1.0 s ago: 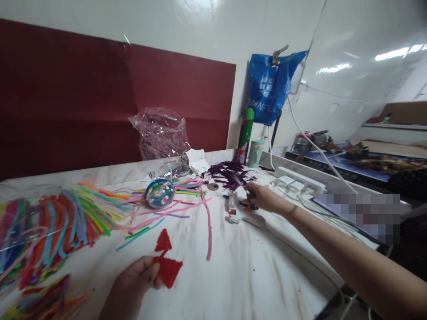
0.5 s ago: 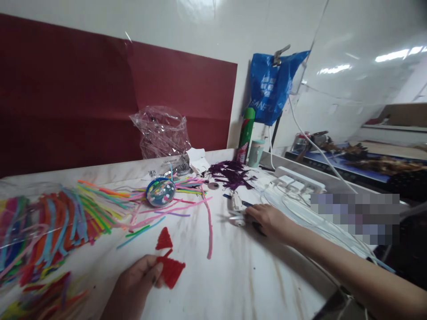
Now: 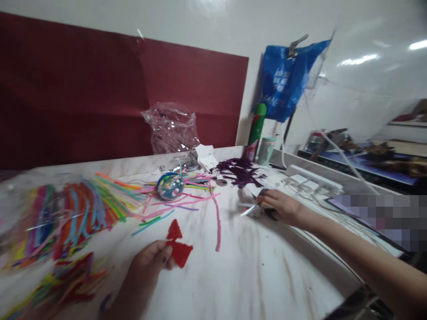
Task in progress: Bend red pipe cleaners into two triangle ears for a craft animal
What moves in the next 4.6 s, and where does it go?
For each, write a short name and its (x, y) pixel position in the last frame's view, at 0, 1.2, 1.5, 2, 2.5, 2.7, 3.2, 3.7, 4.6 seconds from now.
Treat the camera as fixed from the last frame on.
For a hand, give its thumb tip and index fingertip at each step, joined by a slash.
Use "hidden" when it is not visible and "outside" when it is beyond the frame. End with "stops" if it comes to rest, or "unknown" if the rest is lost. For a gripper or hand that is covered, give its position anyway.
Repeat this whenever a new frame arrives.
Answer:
larger red pipe cleaner triangle: (181, 253) (182, 277) (182, 279) (181, 258) (183, 262) (185, 267) (176, 260) (187, 258) (184, 261)
black-handled scissors: (260, 204) (188, 261) (190, 261) (213, 224) (213, 228) (212, 224) (208, 227) stops
left hand: (174, 244)/(171, 259) (175, 260)/(175, 263) (176, 262)/(177, 263) (170, 251)/(174, 259) (173, 253)/(174, 256) (176, 257)/(176, 262) (167, 254)/(173, 252) (176, 259)/(179, 252) (182, 258)/(178, 272)
right hand: (267, 210)/(256, 205) (203, 262)/(194, 258) (205, 262)/(197, 259) (219, 223)/(211, 219) (227, 228)/(219, 227) (223, 227)/(215, 221) (210, 221)/(209, 224) (188, 259)/(198, 261) (188, 256)/(191, 260)

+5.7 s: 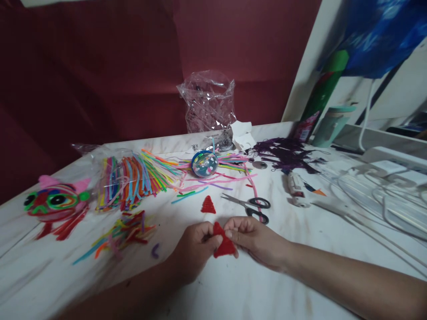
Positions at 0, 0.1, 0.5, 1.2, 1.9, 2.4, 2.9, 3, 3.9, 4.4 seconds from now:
larger red pipe cleaner triangle: (224, 244) (224, 243) (226, 232) (224, 231) (221, 220) (218, 224) (218, 224) (218, 227) (226, 230) (236, 208)
right hand: (226, 232)/(226, 241) (227, 226)/(228, 241) (228, 224)/(231, 234) (229, 221)/(230, 234) (226, 222)/(232, 233) (230, 216)/(229, 232) (227, 223)/(231, 238) (226, 224)/(231, 239) (230, 221)/(234, 231) (238, 204)/(244, 212)

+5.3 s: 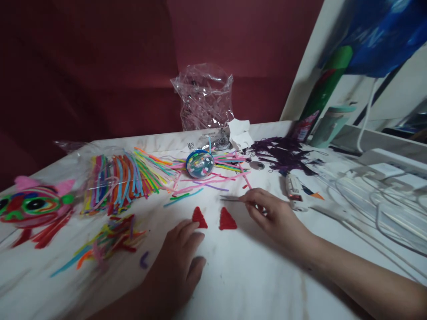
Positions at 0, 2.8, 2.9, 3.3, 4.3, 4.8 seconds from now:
black-handled scissors: (246, 201) (259, 182) (258, 185) hidden hidden (257, 187)
left hand: (196, 258)/(205, 238) (200, 267)/(201, 279) (200, 267)/(201, 280) (205, 275)/(204, 284) (205, 281)/(203, 289) (201, 254)/(205, 228)
right hand: (250, 206)/(239, 204) (265, 185)/(263, 190) (261, 184)/(261, 189) (234, 191)/(236, 193) (217, 192)/(218, 196) (231, 208)/(226, 212)

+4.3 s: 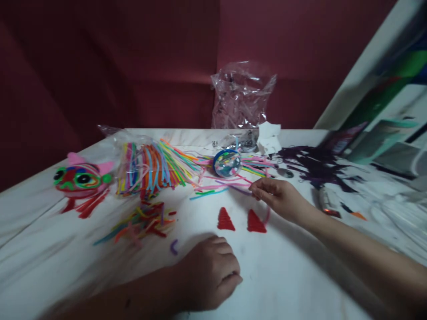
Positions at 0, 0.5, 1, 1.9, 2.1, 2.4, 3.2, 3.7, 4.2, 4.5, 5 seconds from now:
larger red pipe cleaner triangle: (255, 222) (255, 222) (255, 222) (255, 222) (255, 222) (255, 222) (255, 222) (255, 222) (264, 226) (270, 226) (263, 222)
smaller red pipe cleaner triangle: (225, 220) (225, 220) (227, 221) (227, 216) (227, 221) (231, 229) (217, 212) (231, 217) (249, 216) stops
left hand: (241, 277)/(237, 283) (233, 250)/(237, 225) (219, 226)/(225, 218) (222, 222)/(221, 225) (225, 226)/(226, 231) (224, 228)/(222, 241) (212, 211)/(211, 220) (219, 218)/(215, 204) (222, 224)/(227, 220) (232, 236)/(234, 231) (253, 227)/(247, 233)
right hand: (253, 191)/(252, 196) (265, 210)/(259, 213) (232, 214)/(224, 215) (236, 220)/(232, 218) (233, 219)/(232, 220) (230, 230)/(230, 231) (227, 248)/(236, 257) (267, 217)/(254, 210) (269, 237)/(261, 223) (268, 235)/(263, 234) (266, 230)/(261, 229)

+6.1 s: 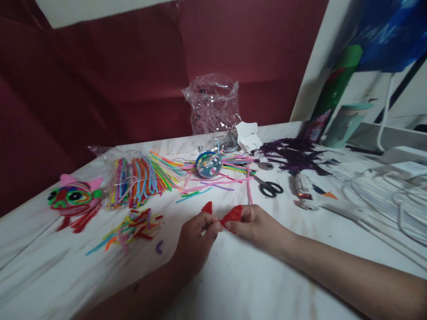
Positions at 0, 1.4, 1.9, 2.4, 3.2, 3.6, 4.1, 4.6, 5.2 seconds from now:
larger red pipe cleaner triangle: (233, 216) (222, 213) (223, 218) (223, 218) (227, 226) (228, 226) (228, 230) (226, 226) (222, 226)
right hand: (225, 225)/(231, 230) (226, 216)/(231, 226) (226, 218)/(231, 229) (228, 206)/(233, 226) (226, 219)/(235, 227) (226, 215)/(231, 226) (225, 218)/(228, 227) (228, 210)/(228, 223) (224, 221)/(227, 231)

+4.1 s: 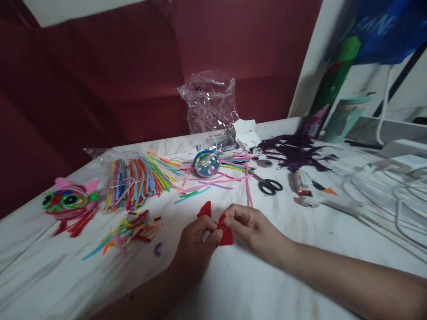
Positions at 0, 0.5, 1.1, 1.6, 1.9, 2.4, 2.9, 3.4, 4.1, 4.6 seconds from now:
larger red pipe cleaner triangle: (225, 232) (223, 228) (219, 228) (218, 231) (218, 230) (217, 231) (218, 230) (219, 230) (224, 233) (216, 225)
left hand: (219, 232)/(213, 241) (218, 227)/(213, 236) (216, 226)/(214, 232) (217, 227)/(215, 233) (217, 228)/(215, 234) (217, 228)/(215, 234) (216, 228)/(215, 234) (218, 229)/(214, 235) (222, 229)/(215, 239) (214, 219)/(214, 228)
right hand: (223, 218)/(227, 228) (226, 210)/(227, 223) (222, 222)/(226, 232) (222, 226)/(225, 235) (222, 225)/(224, 235) (220, 225)/(224, 235) (222, 229)/(225, 235) (221, 226)/(225, 233) (222, 220)/(225, 230) (225, 210)/(226, 224)

